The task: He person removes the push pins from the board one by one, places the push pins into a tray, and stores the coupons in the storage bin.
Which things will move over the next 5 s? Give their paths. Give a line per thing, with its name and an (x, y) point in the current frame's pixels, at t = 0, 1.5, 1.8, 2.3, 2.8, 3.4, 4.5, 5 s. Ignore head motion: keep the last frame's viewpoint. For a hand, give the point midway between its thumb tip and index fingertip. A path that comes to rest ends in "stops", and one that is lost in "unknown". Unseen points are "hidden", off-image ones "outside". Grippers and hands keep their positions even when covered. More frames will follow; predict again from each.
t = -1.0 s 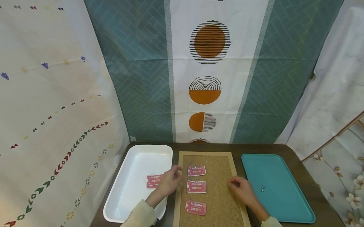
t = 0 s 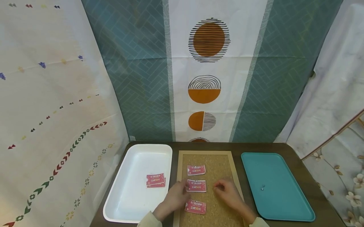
left hand: (189, 191) (191, 202) stops
right hand: (213, 189) (196, 201) stops

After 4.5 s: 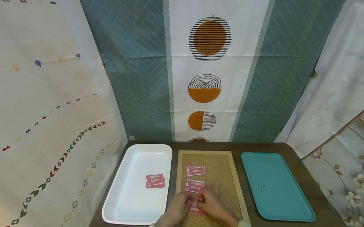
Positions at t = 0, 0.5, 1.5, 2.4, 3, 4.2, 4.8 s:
pink coupon: (195, 207) (195, 208) (195, 207) (196, 207) (192, 198) (178, 186) (169, 179)
small push pin: (197, 201) (197, 202) (197, 201) (201, 199) (206, 196) (221, 190) (229, 187)
left hand: (191, 204) (191, 203) (191, 203) (190, 201) (187, 193) (172, 181) (162, 175)
right hand: (195, 204) (195, 204) (195, 204) (199, 201) (204, 197) (220, 193) (228, 188)

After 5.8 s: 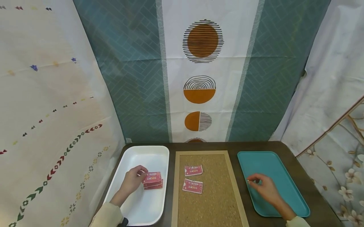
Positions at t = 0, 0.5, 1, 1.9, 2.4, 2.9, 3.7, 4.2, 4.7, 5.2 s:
pink coupon: (151, 177) (149, 182) (148, 182) (147, 187) stops
small push pin: (247, 180) (258, 179) (259, 183) stops
left hand: (144, 174) (141, 177) (141, 178) (141, 178) (157, 175) (163, 175) (175, 171) (181, 172) (186, 178) (186, 180)
right hand: (247, 181) (257, 180) (258, 184) (257, 184) (237, 181) (225, 181) (213, 182) (205, 181) (196, 182) (193, 182)

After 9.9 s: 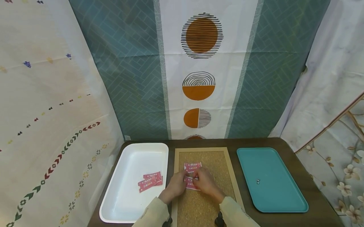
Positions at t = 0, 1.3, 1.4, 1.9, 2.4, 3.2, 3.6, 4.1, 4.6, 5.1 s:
pink coupon: (191, 183) (191, 184) (191, 183) (192, 182) (190, 179) (187, 173) (184, 172) (179, 171) (174, 171) (168, 170)
small push pin: (193, 177) (192, 177) (193, 177) (198, 176) (203, 176) (212, 174) (217, 173) (224, 173) (231, 173) (237, 173)
left hand: (187, 180) (186, 180) (186, 180) (186, 176) (184, 172) (181, 166) (178, 166) (173, 165) (167, 165) (161, 165)
right hand: (191, 180) (191, 180) (191, 179) (196, 179) (201, 177) (210, 175) (215, 175) (223, 174) (230, 174) (237, 175)

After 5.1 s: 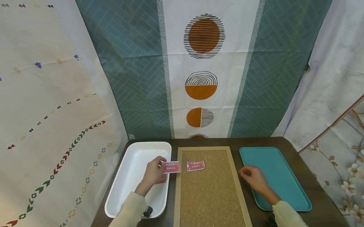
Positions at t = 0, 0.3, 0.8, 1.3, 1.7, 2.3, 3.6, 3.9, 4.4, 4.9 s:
pink coupon: (171, 167) (169, 167) (163, 167) (160, 171) (159, 174) stops
small push pin: (239, 172) (243, 172) (250, 173) (254, 175) (255, 178) (256, 177) hidden hidden (258, 179) (258, 179)
left hand: (164, 164) (161, 163) (155, 165) (151, 168) (150, 171) (149, 171) (162, 165) (164, 161) (170, 157) (177, 154)
right hand: (239, 174) (243, 174) (249, 175) (254, 178) (254, 179) (254, 178) (235, 170) (232, 169) (226, 167) (219, 163)

